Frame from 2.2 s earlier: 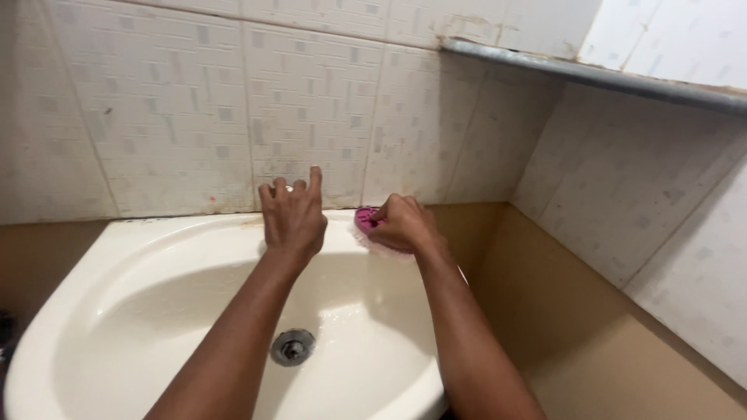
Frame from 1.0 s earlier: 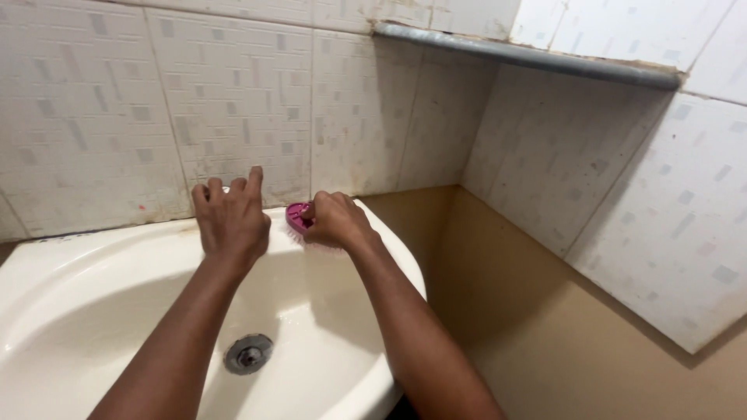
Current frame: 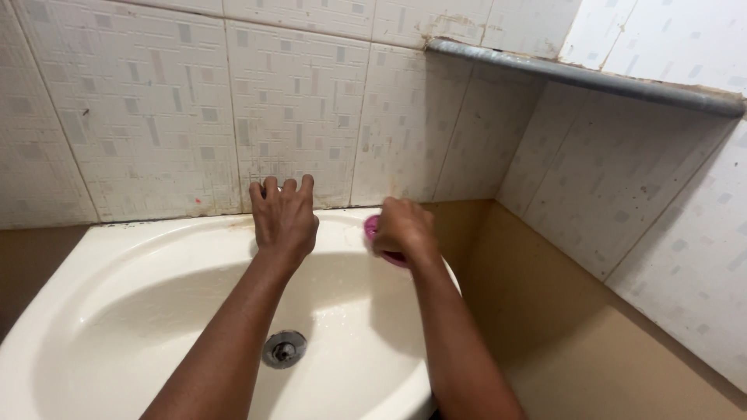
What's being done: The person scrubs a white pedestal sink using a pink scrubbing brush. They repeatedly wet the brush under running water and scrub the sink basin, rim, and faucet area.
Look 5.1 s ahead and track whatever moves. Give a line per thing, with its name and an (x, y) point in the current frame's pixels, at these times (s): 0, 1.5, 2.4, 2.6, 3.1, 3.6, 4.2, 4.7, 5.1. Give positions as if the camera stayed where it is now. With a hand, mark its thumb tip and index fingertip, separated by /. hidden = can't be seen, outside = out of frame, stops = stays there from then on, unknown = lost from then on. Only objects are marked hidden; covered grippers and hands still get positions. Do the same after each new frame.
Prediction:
pink scrubbing brush: (383, 239) (344, 221) (388, 233) (344, 218) (332, 219) (329, 231) (323, 237) (298, 254) (312, 252)
black faucet knob: hidden hidden hidden hidden hidden hidden (284, 192) (269, 204) (269, 204)
left hand: (293, 211)/(304, 191) (298, 216)/(301, 169) (298, 215)/(303, 181) (302, 219)/(304, 181) (310, 228)/(302, 180) (300, 228)/(301, 183) (269, 210)/(284, 173) (234, 201)/(240, 194) (230, 196)/(238, 187)
right hand: (381, 249)/(386, 224) (338, 236)/(340, 215) (386, 236)/(382, 223) (340, 237)/(341, 211) (323, 241)/(323, 230) (323, 251)/(318, 230) (337, 266)/(317, 233) (313, 276)/(293, 252) (328, 281)/(297, 252)

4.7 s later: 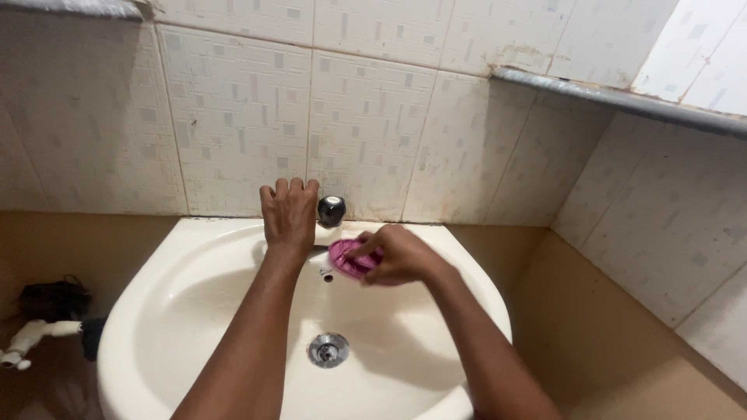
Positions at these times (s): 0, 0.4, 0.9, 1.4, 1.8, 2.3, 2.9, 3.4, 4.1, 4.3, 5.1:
pink scrubbing brush: (355, 259) (367, 259) (323, 301) (322, 279) (341, 300) (322, 291) (320, 293) (345, 293) (380, 235) stops
left hand: (302, 204)/(308, 199) (299, 199)/(306, 192) (327, 210)/(330, 205) (326, 213)/(334, 208) (326, 215)/(333, 207) (326, 212)/(334, 209) (322, 214)/(334, 204) (328, 226)/(334, 205) (320, 219)/(325, 206) (318, 221)/(322, 207) (350, 222)/(332, 210)
right hand: (367, 281)/(349, 257) (380, 288)/(353, 257) (330, 316)/(305, 317) (349, 299)/(322, 306) (366, 298)/(347, 309) (342, 306)/(315, 317) (310, 309)/(294, 311) (362, 288)/(332, 285) (379, 243)/(378, 225) (374, 244)/(376, 225) (379, 249)/(382, 228)

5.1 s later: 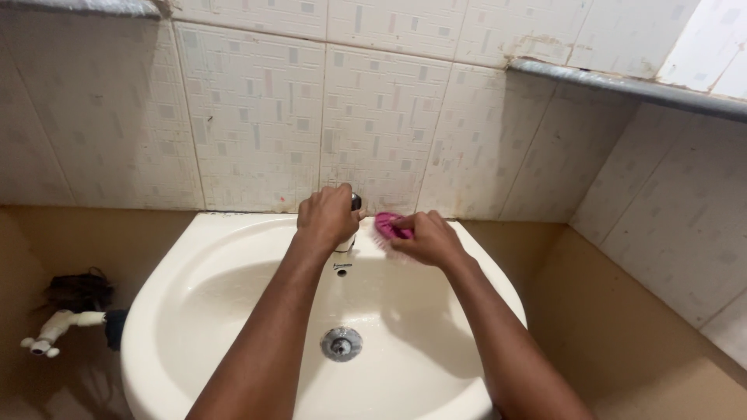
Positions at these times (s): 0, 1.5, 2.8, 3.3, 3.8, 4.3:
pink scrubbing brush: (394, 232) (368, 301) (359, 330) stops
right hand: (393, 246)/(396, 224) (365, 317)/(360, 279) (350, 296)/(343, 301) (342, 289)/(332, 298) (395, 293)/(385, 299) (355, 303)/(353, 304)

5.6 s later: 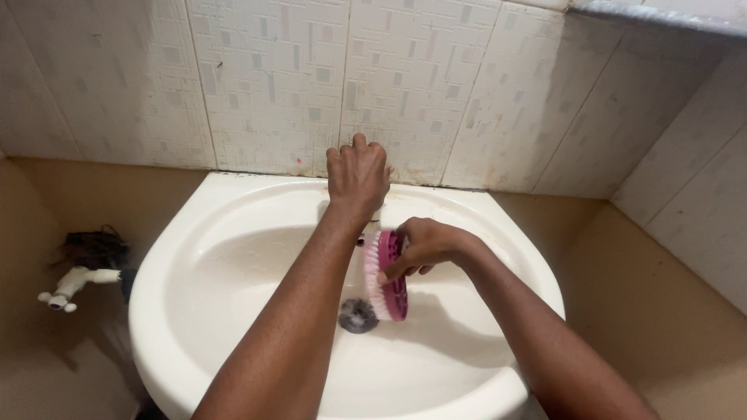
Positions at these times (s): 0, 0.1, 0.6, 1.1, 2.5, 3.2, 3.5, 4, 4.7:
pink scrubbing brush: (388, 275) (382, 279) (377, 280) (442, 207) (414, 204) (468, 223) (418, 201) (419, 195) (440, 206)
left hand: (388, 171)/(370, 163) (388, 171)/(370, 164) (389, 172)/(371, 164) (386, 166)/(379, 141) (384, 171)/(387, 154) (380, 164)/(389, 153) (384, 166)/(390, 156) (379, 168)/(387, 152) (381, 165)/(387, 141)
right hand: (389, 281)/(398, 262) (377, 277)/(394, 267) (376, 281)/(389, 266) (426, 207)/(438, 185) (408, 207)/(403, 188) (439, 207)/(452, 207) (412, 202)/(417, 197) (407, 200)/(417, 194) (429, 204)/(434, 190)

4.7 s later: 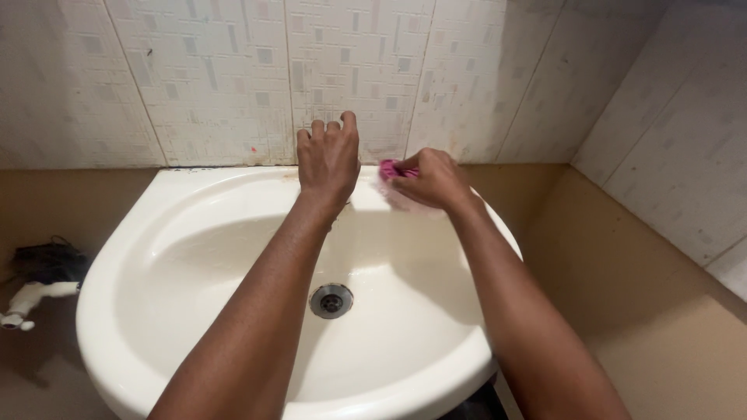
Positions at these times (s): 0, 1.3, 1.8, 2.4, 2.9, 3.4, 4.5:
pink scrubbing brush: (404, 184) (401, 180) (423, 177) (406, 175) (402, 179) (413, 204) (418, 196)
left hand: (340, 147)/(344, 122) (342, 149)/(345, 128) (340, 145)/(345, 127) (340, 149)/(345, 132) (338, 148)/(339, 116) (336, 152)/(324, 115) (331, 146)/(330, 116)
right hand: (393, 183)/(397, 168) (394, 180)/(396, 170) (411, 169)/(421, 171) (398, 188)/(401, 164) (391, 179)/(403, 164) (405, 221)/(393, 184) (398, 197)/(403, 181)

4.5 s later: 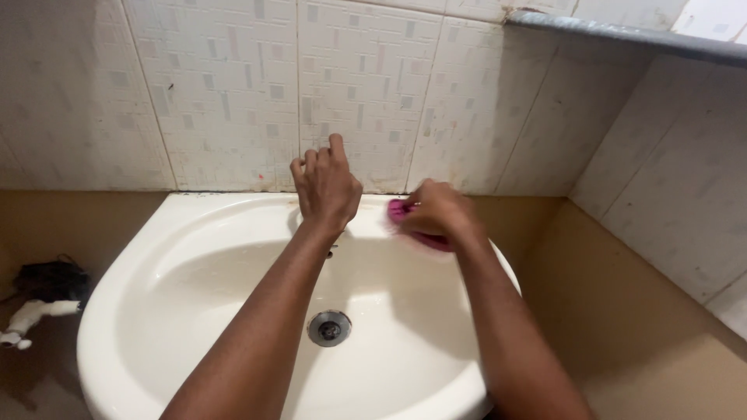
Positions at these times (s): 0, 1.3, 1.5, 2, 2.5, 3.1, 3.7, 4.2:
pink scrubbing brush: (419, 226) (397, 236) (421, 228) (389, 211) (392, 227) (394, 177) (399, 162) (432, 222)
left hand: (337, 176)/(337, 147) (341, 180)/(343, 150) (338, 175)/(343, 150) (350, 161)/(343, 154) stops
right hand: (400, 227)/(405, 211) (382, 259)/(386, 209) (401, 242)/(411, 210) (385, 214)/(382, 199) (382, 238)/(375, 209) (387, 185)/(410, 155) (390, 174)/(420, 146) (414, 216)/(420, 193)

